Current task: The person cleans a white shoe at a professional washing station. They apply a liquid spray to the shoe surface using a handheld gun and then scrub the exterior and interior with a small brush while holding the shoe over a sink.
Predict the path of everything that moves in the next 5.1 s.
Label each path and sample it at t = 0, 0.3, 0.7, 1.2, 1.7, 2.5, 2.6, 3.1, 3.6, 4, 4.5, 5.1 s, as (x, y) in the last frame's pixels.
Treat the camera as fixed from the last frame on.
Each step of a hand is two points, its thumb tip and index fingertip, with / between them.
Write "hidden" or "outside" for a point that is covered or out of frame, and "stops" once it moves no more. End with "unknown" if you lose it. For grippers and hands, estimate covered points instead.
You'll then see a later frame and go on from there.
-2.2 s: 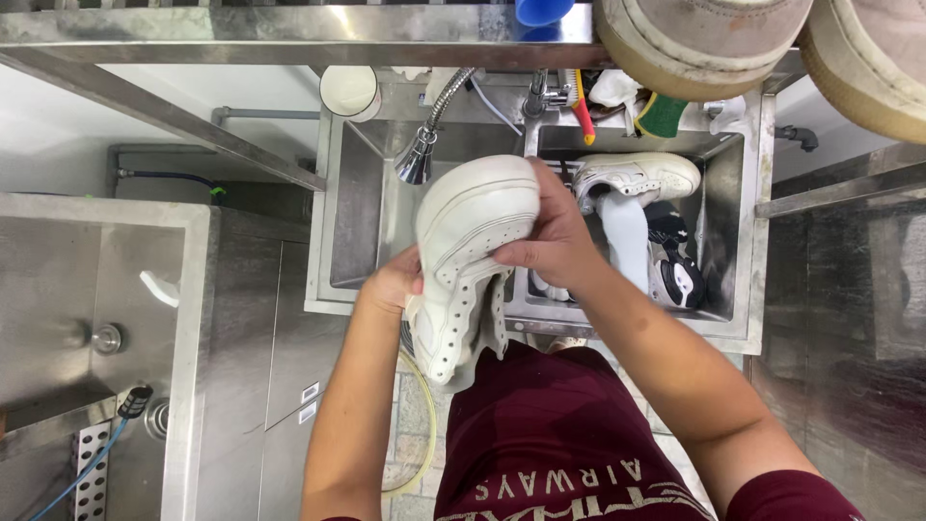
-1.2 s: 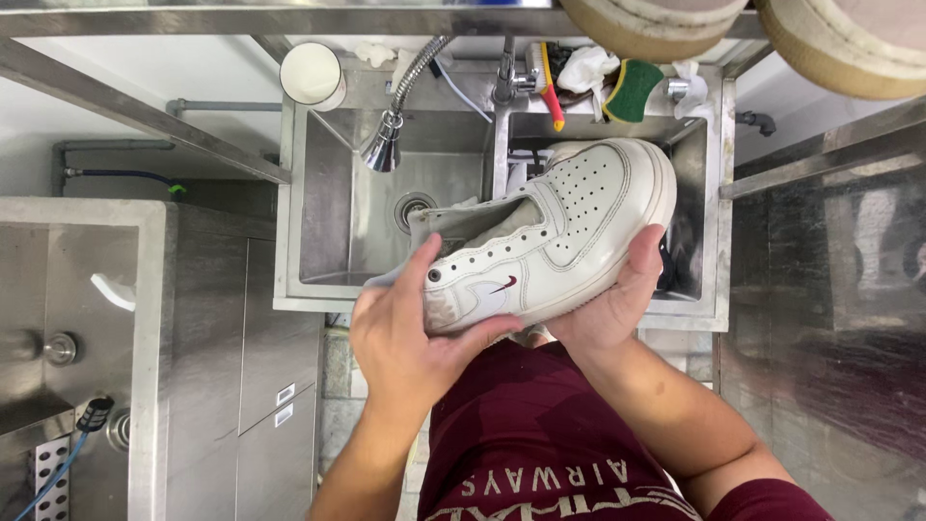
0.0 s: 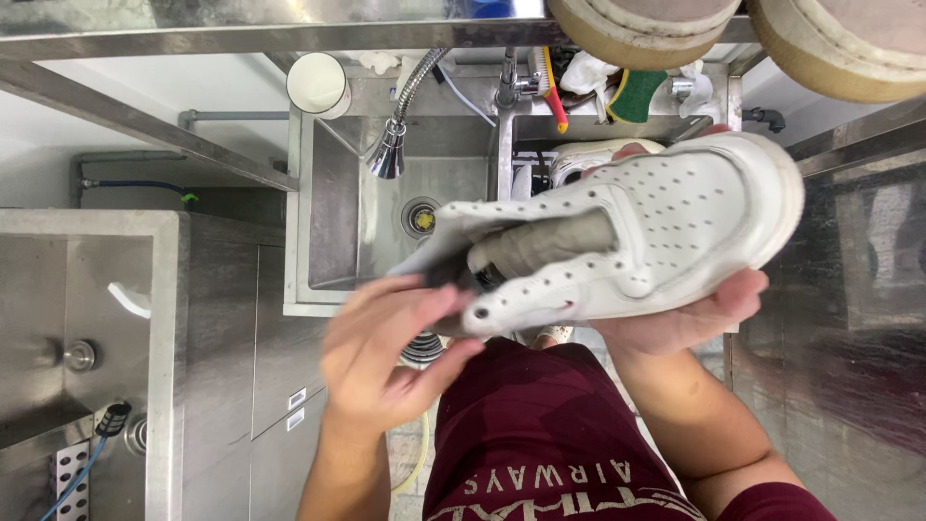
white Nike sneaker with maroon logo: (600, 243) (609, 254) (605, 254) (602, 263) (599, 252) (573, 234) (579, 241) (581, 232) (554, 244) (554, 252) (531, 266) (497, 292)
left hand: (464, 331)/(441, 289) (405, 326)/(399, 314) (400, 320)/(392, 297) (458, 354)/(438, 266) (465, 279)/(471, 256) (529, 376)/(449, 240) (529, 384)/(452, 243) (530, 368)/(455, 236) (468, 329)/(449, 232) (571, 350)/(480, 231) (547, 299)/(530, 278) (491, 358)/(466, 311)
right hand: (770, 279)/(699, 150) (790, 290)/(714, 155) (804, 253)/(723, 141) (791, 253)/(712, 148) (772, 217)/(674, 137) (749, 198)/(651, 129) (754, 195)/(647, 127) (748, 194)/(651, 137) (670, 176)/(616, 149) (619, 184)/(543, 169) (594, 188)/(544, 185) (541, 212)/(490, 223)

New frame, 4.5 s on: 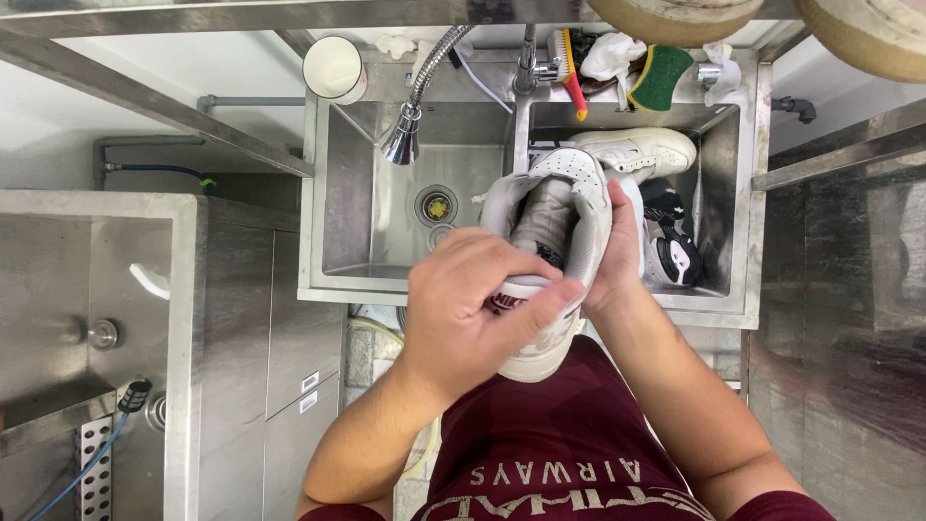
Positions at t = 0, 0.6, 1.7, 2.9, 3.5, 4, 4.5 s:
white Nike sneaker with maroon logo: (547, 258) (511, 283) (358, 315) (352, 275) (386, 291) (462, 278) (499, 272)
small white sponge piece: (479, 198) (479, 198) hidden (547, 237) (590, 213) (472, 240) (491, 230)
left hand: (564, 291)/(547, 269) (504, 350)/(480, 301) (271, 337)/(343, 299) (259, 284)/(349, 265) (303, 292)/(383, 280) (405, 274)/(467, 252) (463, 270)/(494, 244)
right hand: (613, 179)/(561, 175) (557, 202)/(504, 213) (475, 221)/(472, 210) (551, 241)/(557, 234) (594, 209)/(600, 204) (501, 255)/(497, 239) (522, 244)/(507, 238)

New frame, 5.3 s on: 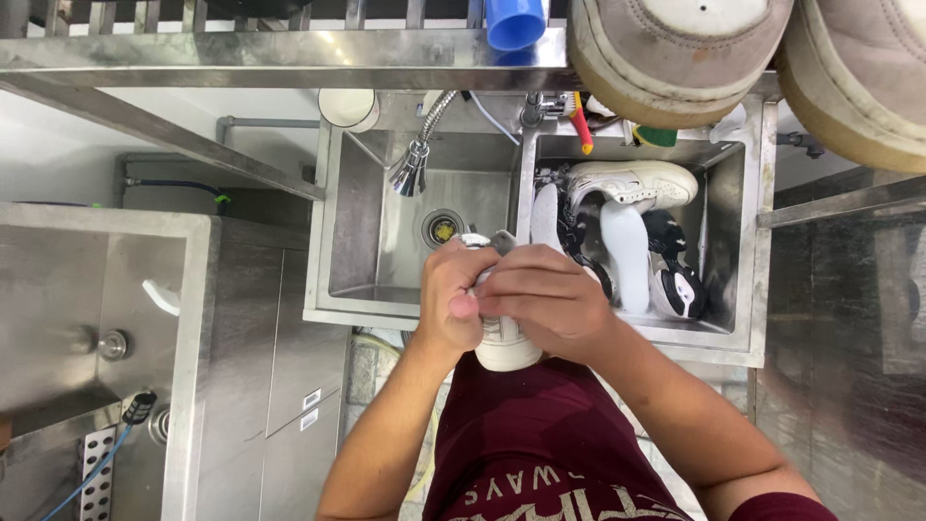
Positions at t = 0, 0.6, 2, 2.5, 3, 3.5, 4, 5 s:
white Nike sneaker with maroon logo: (503, 316) (498, 310) (500, 312) (510, 318) (519, 306) (529, 295) (560, 306) (556, 290)
small white sponge piece: (493, 276) (494, 275) (513, 302) (526, 279) (511, 272) (518, 290) (528, 296) (552, 271)
left hand: (458, 308)/(494, 271) (440, 326)/(487, 285) (414, 339)/(497, 291) (448, 293)/(502, 291) (430, 271)/(537, 272) (414, 275)/(536, 264) (425, 276)/(530, 261) (428, 259)/(539, 255)
right hand: (508, 296)/(491, 296) (511, 291)/(516, 280) (524, 303)/(518, 301) (552, 283)/(541, 281) (524, 301)/(518, 282) (545, 309)/(533, 291) (546, 294)/(533, 291) (558, 290)/(547, 286)

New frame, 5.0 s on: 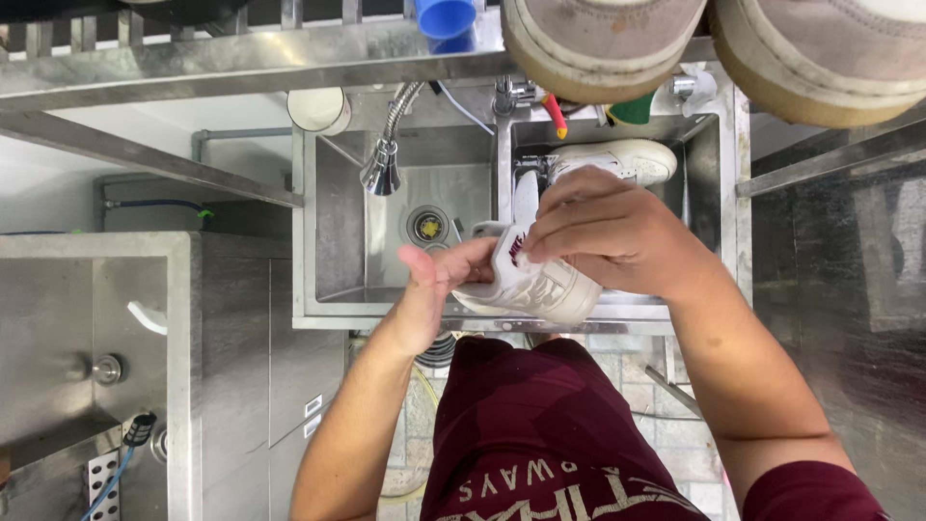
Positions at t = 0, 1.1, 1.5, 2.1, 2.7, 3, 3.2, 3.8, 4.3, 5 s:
white Nike sneaker with maroon logo: (532, 278) (518, 261) (531, 264) (515, 259) (545, 297) (553, 303) (558, 277) (508, 219) (507, 230) (498, 223)
small white sponge piece: (522, 259) (507, 257) (522, 241) (499, 290) (523, 240) (529, 256) (604, 188) hidden hidden (496, 246)
left hand: (398, 257)/(516, 244) (390, 255)/(511, 229) (372, 264)/(498, 239) (380, 281)/(510, 245) (382, 301)/(508, 265) (378, 308)/(512, 264) (360, 307)/(514, 250) (490, 256)/(483, 200) (466, 252)/(473, 203) (455, 217)/(472, 181)
right hand: (531, 277)/(518, 274) (523, 271)/(514, 264) (538, 254)/(533, 253) (532, 308)/(512, 296) (534, 248)/(542, 238) (551, 258)/(556, 249) (611, 184)/(615, 170) (562, 179)/(569, 164) (503, 239)/(497, 234) (495, 246)/(489, 242)

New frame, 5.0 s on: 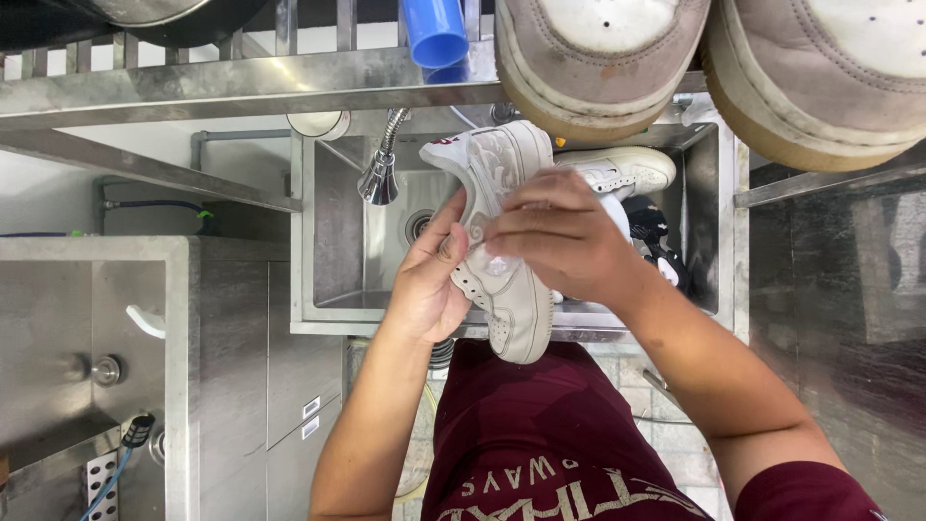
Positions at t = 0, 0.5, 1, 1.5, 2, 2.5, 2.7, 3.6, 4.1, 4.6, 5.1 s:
white Nike sneaker with maroon logo: (495, 234) (478, 216) (468, 215) (468, 214) (449, 234) (477, 247) (500, 282) (450, 279) (469, 282) (466, 279) (482, 277)
small white sponge piece: (492, 262) (484, 307) (508, 246) (506, 270) (558, 254) (578, 238) (578, 232) (572, 253) (568, 267) (553, 261) (580, 281)
left hand: (452, 230)/(469, 191) (424, 227)/(445, 187) (418, 233)/(435, 186) (423, 238)/(431, 192) (392, 258)/(411, 216) (501, 294)/(497, 260) (532, 317)/(533, 292) (486, 329)/(490, 302) (500, 339)/(496, 295) (488, 356)/(471, 274) (460, 355)/(470, 278)
right hand: (491, 261)/(484, 259) (503, 305)/(502, 306) (511, 272)/(518, 252) (513, 286)/(517, 270) (562, 274)/(571, 240) (578, 261)/(558, 242) (584, 254)/(568, 240) (520, 307)/(505, 289) (558, 274)/(558, 258) (551, 271)/(561, 262) (577, 279)/(582, 277)

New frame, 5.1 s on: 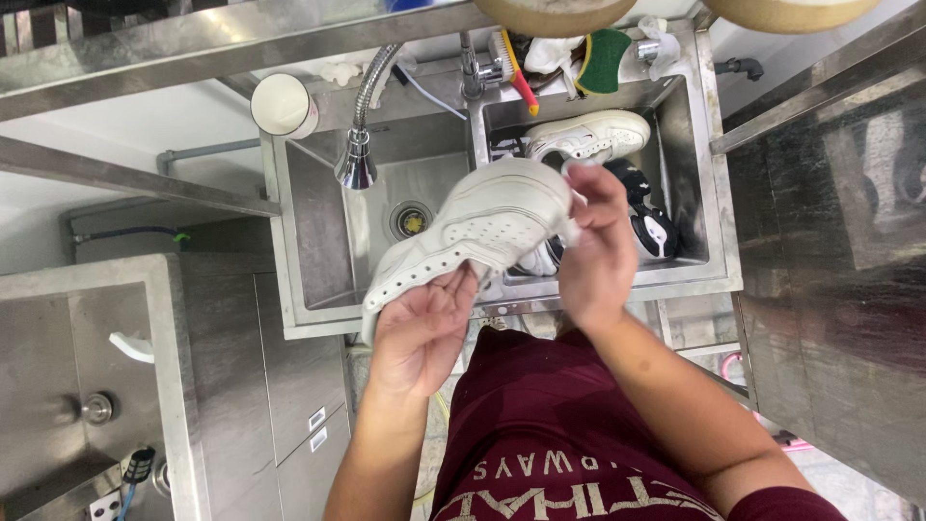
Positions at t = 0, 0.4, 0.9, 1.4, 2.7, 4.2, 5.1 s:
white Nike sneaker with maroon logo: (470, 239) (500, 241) (482, 212) (472, 230) (442, 277) (427, 286) (429, 276)
small white sponge piece: (569, 229) (619, 192) (544, 210) (546, 200) (521, 249) (539, 243) (545, 246)
left hand: (458, 320)/(458, 243) (501, 321)/(498, 272) (491, 282)/(491, 239) (481, 294)/(483, 253) (481, 296)/(484, 270) (462, 313)/(460, 281) (463, 298)/(464, 272)
right hand: (566, 228)/(570, 224) (627, 200)/(624, 186) (540, 221)/(563, 211) (545, 213)/(567, 200) (542, 251)/(543, 234) (550, 255)/(551, 237) (548, 250)/(550, 234)

